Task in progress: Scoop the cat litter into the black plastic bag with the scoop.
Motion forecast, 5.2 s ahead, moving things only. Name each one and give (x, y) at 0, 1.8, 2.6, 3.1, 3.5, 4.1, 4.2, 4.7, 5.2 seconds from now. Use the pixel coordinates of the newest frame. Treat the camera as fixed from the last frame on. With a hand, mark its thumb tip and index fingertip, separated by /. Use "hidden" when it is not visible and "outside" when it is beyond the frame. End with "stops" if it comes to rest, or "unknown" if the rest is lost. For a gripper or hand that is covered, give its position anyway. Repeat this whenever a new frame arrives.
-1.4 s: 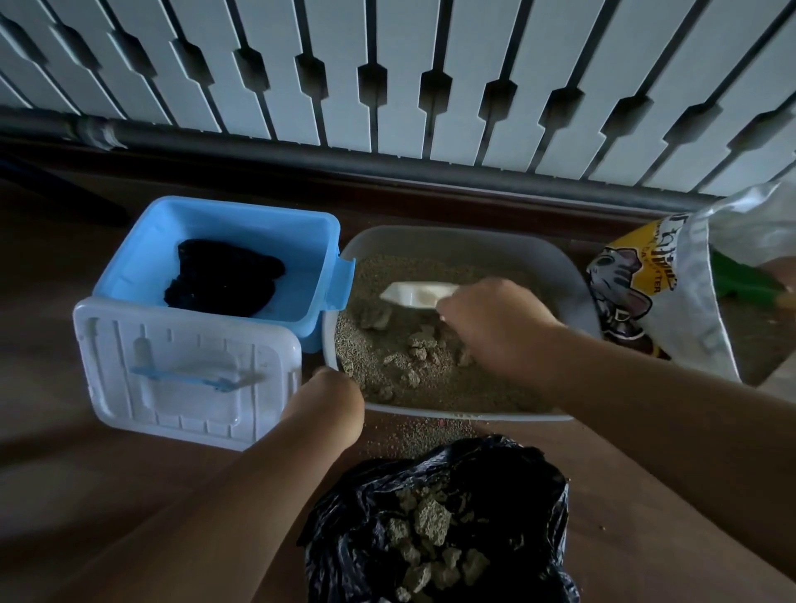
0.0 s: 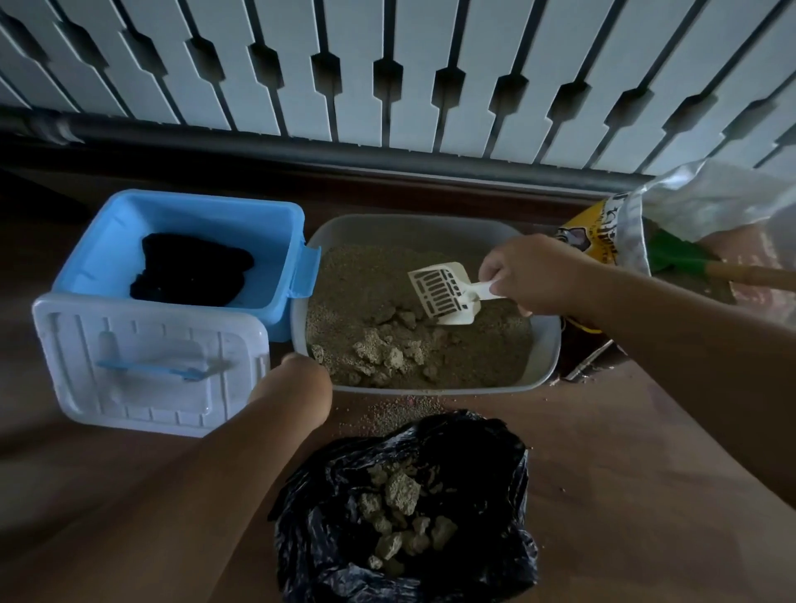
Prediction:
white slotted litter scoop: (453, 293) (410, 349) (456, 340) (451, 362) (442, 370) (430, 469) (430, 483) (408, 483) (418, 382)
left hand: (296, 395)/(290, 366) (299, 385)/(299, 359) (320, 519)/(303, 485) (299, 519)/(288, 501) (289, 499)/(284, 487) (328, 449)/(309, 469) (337, 467)/(307, 473) (308, 509)/(304, 504) (339, 432)/(307, 455)
right hand: (493, 282)/(483, 287) (417, 366)/(429, 366) (491, 373)/(520, 389) (489, 395)/(513, 400) (480, 402)/(509, 407) (471, 481)/(484, 449) (472, 488)/(483, 455) (498, 445)/(495, 462) (478, 391)/(495, 377)

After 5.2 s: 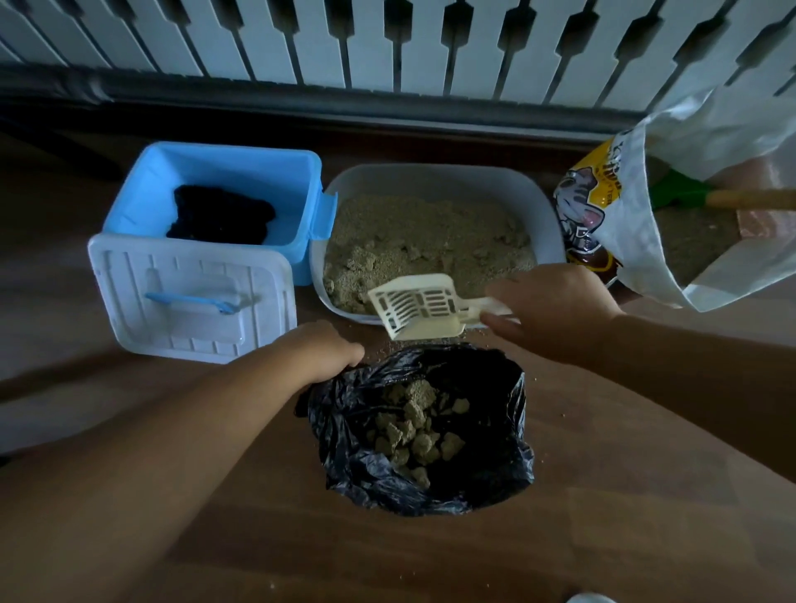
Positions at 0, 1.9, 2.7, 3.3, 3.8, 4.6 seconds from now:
white slotted litter scoop: (428, 307) (386, 286) (443, 278) (451, 378) (428, 379) (428, 262)
left hand: (358, 354)/(330, 370) (340, 305)/(341, 324) (390, 361)/(350, 352) (342, 367)/(334, 373) (338, 374)/(328, 372) (339, 294)/(331, 311)
right hand: (483, 312)/(499, 303) (408, 292)/(444, 295) (475, 290)/(508, 302) (486, 375)/(488, 349) (489, 342)/(491, 354) (482, 277)/(491, 276)

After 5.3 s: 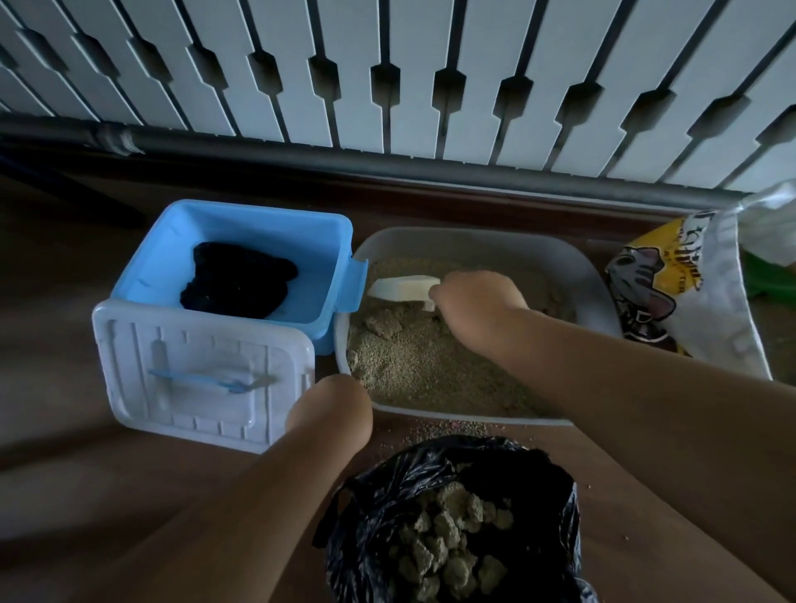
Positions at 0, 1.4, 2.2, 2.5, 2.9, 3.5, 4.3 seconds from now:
white slotted litter scoop: (409, 290) (489, 304) (500, 341) (459, 364) (445, 369) (493, 345) (536, 356)
open black plastic bag: (455, 532) (455, 532) (455, 532) (455, 532) (455, 532) (455, 532) (450, 548)
left hand: (330, 410)/(338, 387) (325, 413)/(341, 381) (329, 406)/(346, 379) (327, 412)/(344, 384) (327, 421)/(351, 377) (390, 405)/(377, 447) (367, 480)/(353, 485)
right hand: (456, 306)/(441, 295) (525, 294)/(544, 309) (541, 326)/(554, 342) (488, 359)/(491, 374) (470, 372)/(481, 390) (542, 361)/(557, 390) (588, 376)/(617, 412)

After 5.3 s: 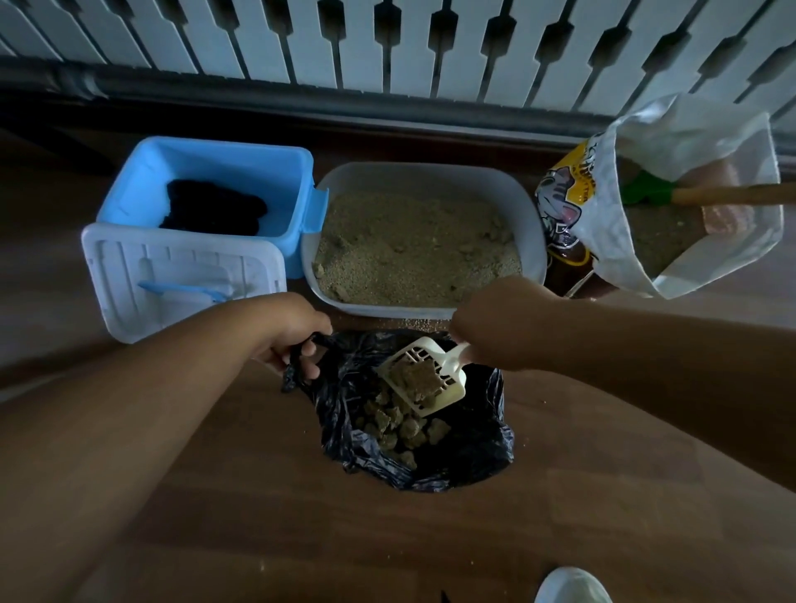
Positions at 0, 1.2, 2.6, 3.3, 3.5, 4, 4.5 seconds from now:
white slotted litter scoop: (427, 373) (414, 330) (415, 210) (354, 242) (369, 255) (362, 263) (386, 225)
left hand: (325, 325)/(319, 341) (322, 336)/(308, 348) (350, 305)/(343, 332) (340, 300)/(340, 320) (338, 297)/(337, 319) (332, 295)/(330, 321) (333, 298)/(323, 319)
right hand: (457, 357)/(473, 341) (444, 307)/(464, 302) (458, 216)/(455, 224) (396, 248)/(387, 245) (416, 244)/(412, 251) (417, 257)/(403, 259) (428, 232)/(420, 230)

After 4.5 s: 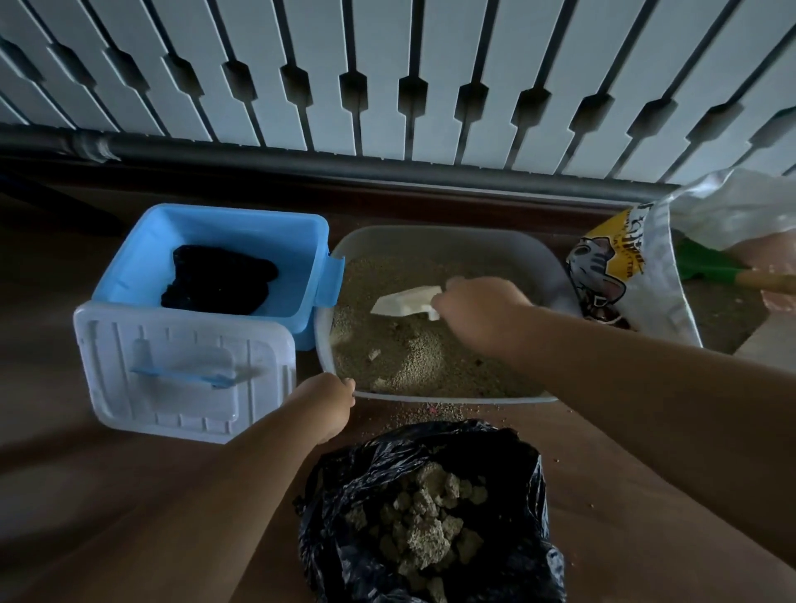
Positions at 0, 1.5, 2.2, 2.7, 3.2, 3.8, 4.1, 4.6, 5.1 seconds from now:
white slotted litter scoop: (409, 302) (416, 329) (426, 325) (454, 353) (395, 349) (404, 345) (450, 349) (468, 374) (462, 480)
left hand: (348, 382)/(336, 401) (347, 381)/(338, 403) (342, 385)/(337, 399) (347, 379)/(344, 405) (347, 377)/(343, 405) (347, 378)/(345, 408) (374, 395)/(360, 433) (369, 481)/(354, 450) (358, 419)/(347, 425)
right hand: (457, 312)/(446, 307) (450, 320)/(456, 336) (480, 329)/(474, 344) (497, 334)/(515, 353) (432, 331)/(445, 349) (463, 347)/(461, 369) (514, 359)/(511, 378) (532, 373)/(526, 387) (508, 433)/(530, 454)

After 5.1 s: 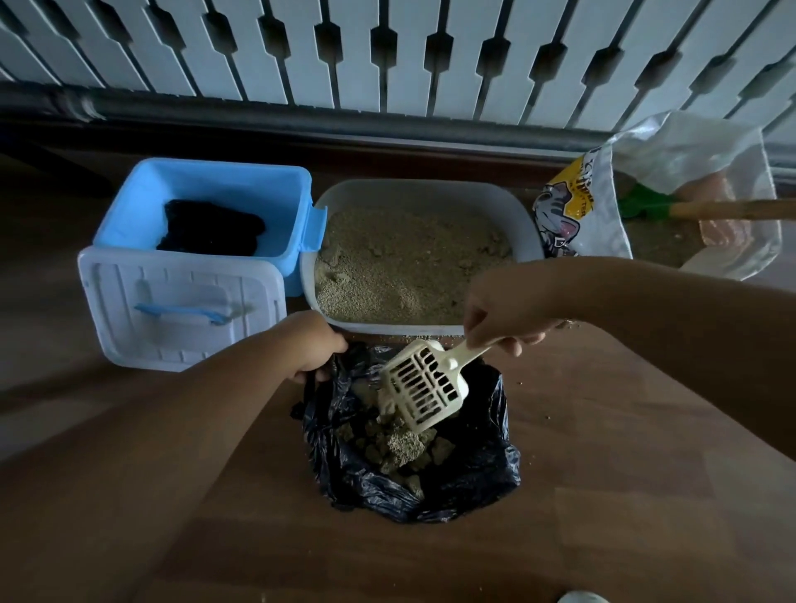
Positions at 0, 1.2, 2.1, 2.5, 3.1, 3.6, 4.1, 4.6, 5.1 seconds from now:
white slotted litter scoop: (429, 379) (374, 218) (405, 213) (383, 272) (451, 263) (403, 295) (380, 296) (373, 292) (429, 271)
left hand: (342, 344)/(333, 351) (318, 312)/(309, 298) (326, 305)/(320, 306) (331, 309)/(320, 312) (328, 309)/(306, 305) (321, 307)/(309, 304) (321, 310)/(309, 306) (311, 320)/(313, 312) (327, 322)/(312, 346)
right hand: (467, 340)/(485, 355) (422, 224)/(411, 232) (444, 223)/(438, 220) (429, 263)/(426, 270) (478, 233)/(498, 247) (432, 282)/(441, 297) (419, 292)/(421, 303) (423, 292)/(424, 304) (471, 260)/(475, 274)

